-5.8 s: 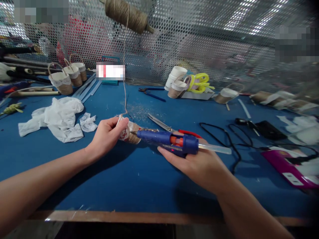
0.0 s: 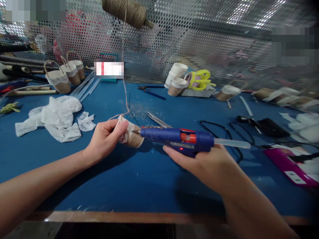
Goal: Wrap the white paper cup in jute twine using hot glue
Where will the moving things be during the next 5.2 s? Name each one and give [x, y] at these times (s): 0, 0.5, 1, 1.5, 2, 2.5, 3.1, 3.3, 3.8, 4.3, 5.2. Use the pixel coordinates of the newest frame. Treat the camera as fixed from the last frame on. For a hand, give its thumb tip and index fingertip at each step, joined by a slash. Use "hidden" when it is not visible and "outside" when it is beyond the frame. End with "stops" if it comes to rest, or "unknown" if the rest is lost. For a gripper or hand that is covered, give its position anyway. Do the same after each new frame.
white paper cup partly wrapped in twine: [132, 135] [134, 136] [134, 137] [136, 141] [142, 155] [140, 150] [139, 149] [140, 150] [142, 153] [144, 153] [129, 128]
blue hot glue gun: hidden [180, 133] [183, 103] [177, 112] stops
jute twine strand: [128, 106] [128, 106] [128, 106] [128, 106] [161, 92] [142, 112] [147, 116] [145, 115] [146, 113] [144, 114] [135, 106]
left hand: [127, 123]/[129, 135] [128, 127]/[125, 142] [129, 128]/[127, 142] [133, 136]/[126, 150] [141, 152]/[130, 164] [140, 149]/[133, 160] [138, 129]/[136, 145] [138, 132]/[138, 147] [139, 137]/[140, 150] [137, 138]/[136, 152] [126, 113]/[128, 123]

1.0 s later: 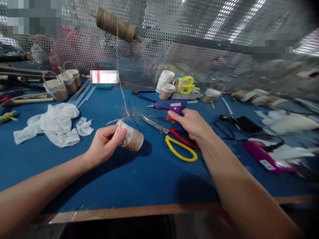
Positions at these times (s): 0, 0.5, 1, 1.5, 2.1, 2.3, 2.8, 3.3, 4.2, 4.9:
white paper cup partly wrapped in twine: [131, 137] [132, 141] [138, 153] [136, 149] [135, 148] [136, 149] [138, 151] [139, 151] [125, 130] [129, 128]
blue hot glue gun: [171, 106] [166, 115] stops
jute twine strand: [126, 110] [126, 110] [152, 98] [136, 116] [140, 118] [139, 118] [139, 116] [138, 117] [130, 110] [129, 108]
left hand: [125, 130]/[124, 143] [130, 137]/[124, 150] [137, 151]/[128, 162] [136, 148]/[130, 158] [133, 131]/[133, 145] [134, 133]/[134, 146] [135, 137]/[136, 149] [133, 138]/[133, 150] [122, 116]/[125, 126] [132, 141]/[132, 131]
right hand: [166, 112]/[171, 119] [147, 114]/[148, 127] [158, 88]/[154, 96] [130, 128]/[127, 138] [147, 120]/[144, 119] [146, 119]/[144, 120] [142, 120]/[141, 122] [139, 123]/[138, 126] [137, 123]/[134, 118] [133, 130]/[134, 120]

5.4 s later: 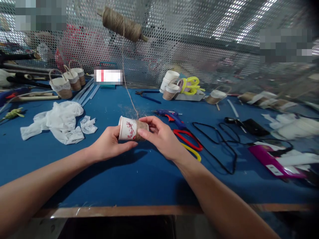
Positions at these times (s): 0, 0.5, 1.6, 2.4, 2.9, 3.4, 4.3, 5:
white paper cup partly wrapped in twine: [133, 129] [130, 129] [145, 172] [144, 154] [139, 152] [138, 144] [133, 136] [134, 137]
blue hot glue gun: [170, 116] [170, 116] [170, 116] [170, 116] [170, 116] [169, 115] [170, 116] [170, 135]
jute twine strand: [135, 108] [129, 108] [147, 122] [130, 122] [128, 124] [129, 114] stops
left hand: [137, 144]/[138, 137] [129, 129]/[133, 128] [143, 174]/[134, 184] [143, 150]/[140, 160] [141, 140]/[132, 156] [138, 136]/[134, 152] [133, 125]/[134, 139] [133, 127]/[133, 140]
right hand: [139, 130]/[139, 122] [137, 137]/[141, 123] [149, 113]/[143, 114] [142, 117]/[141, 127] [141, 134]/[128, 141] [170, 115]/[171, 114] [165, 133]/[162, 132] [161, 142]/[159, 143]

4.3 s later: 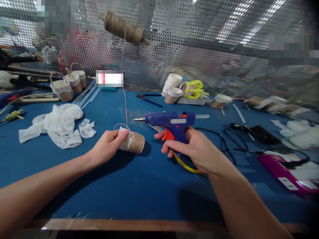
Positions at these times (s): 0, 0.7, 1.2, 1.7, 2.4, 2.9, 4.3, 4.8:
blue hot glue gun: [170, 122] [170, 142] [171, 146] [172, 145] [171, 147] [172, 143] [175, 148] [175, 145]
left hand: [131, 131]/[132, 144] [131, 132]/[132, 146] [131, 131]/[135, 144] [131, 132]/[133, 147] [131, 132]/[134, 145] [131, 133]/[130, 148] [131, 137]/[124, 151] [131, 138]/[123, 151]
right hand: [164, 140]/[162, 138] [161, 149]/[159, 150] [170, 155]/[156, 153] [176, 154]/[159, 153] [170, 158]/[160, 156] [171, 153]/[157, 151] [181, 157]/[161, 157] [180, 155]/[160, 155]

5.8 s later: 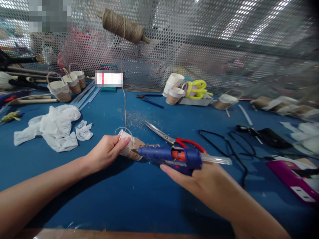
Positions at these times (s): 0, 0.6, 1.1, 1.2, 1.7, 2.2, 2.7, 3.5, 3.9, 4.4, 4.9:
white paper cup partly wrapped in twine: [131, 146] [133, 148] [134, 146] [134, 147] [135, 149] [136, 155] [137, 159] [138, 163] [139, 164] [138, 163] [131, 147]
blue hot glue gun: [172, 157] [174, 147] [180, 125] [187, 113] [174, 120] [176, 124] stops
jute twine strand: [126, 120] [126, 120] [126, 120] [126, 120] [126, 120] [125, 125] [132, 127] [129, 129] [127, 131] [126, 133] [123, 125]
left hand: [129, 139]/[124, 152] [129, 142]/[119, 155] [128, 144]/[124, 155] [128, 145]/[124, 155] [130, 148]/[126, 157] [133, 156]/[127, 165] [133, 147]/[133, 161] [133, 151]/[128, 167] [133, 154]/[126, 170] [133, 149]/[130, 166] [128, 133]/[136, 147]
right hand: [172, 162]/[162, 167] [168, 155]/[158, 151] [172, 132]/[177, 138] [177, 121]/[182, 128] [170, 118]/[174, 122] [134, 141]/[137, 141] [146, 137]/[151, 140] [142, 138]/[145, 141] [141, 141]/[143, 144] [140, 138]/[140, 145] [131, 156]/[136, 139]

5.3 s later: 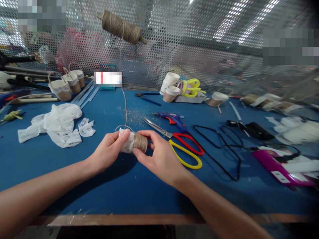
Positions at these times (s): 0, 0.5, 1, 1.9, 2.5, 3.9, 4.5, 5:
white paper cup partly wrapped in twine: [134, 142] [135, 140] [136, 134] [134, 135] [134, 134] [131, 142] [132, 138] [132, 138]
blue hot glue gun: [172, 119] [172, 119] [172, 119] [172, 119] [172, 119] [171, 113] [169, 131] [169, 137]
left hand: [131, 130]/[138, 142] [130, 135]/[136, 144] [118, 118]/[118, 121] [119, 118]/[124, 128] [118, 121]/[115, 125] [131, 131]/[134, 141] [130, 131]/[137, 137] [131, 130]/[139, 135]
right hand: [135, 149]/[138, 134] [144, 138]/[143, 129] [146, 137]/[146, 126] [142, 142]/[144, 129] [142, 142]/[143, 128] [175, 122]/[176, 116] [159, 143]/[162, 147] [159, 150]/[172, 162]

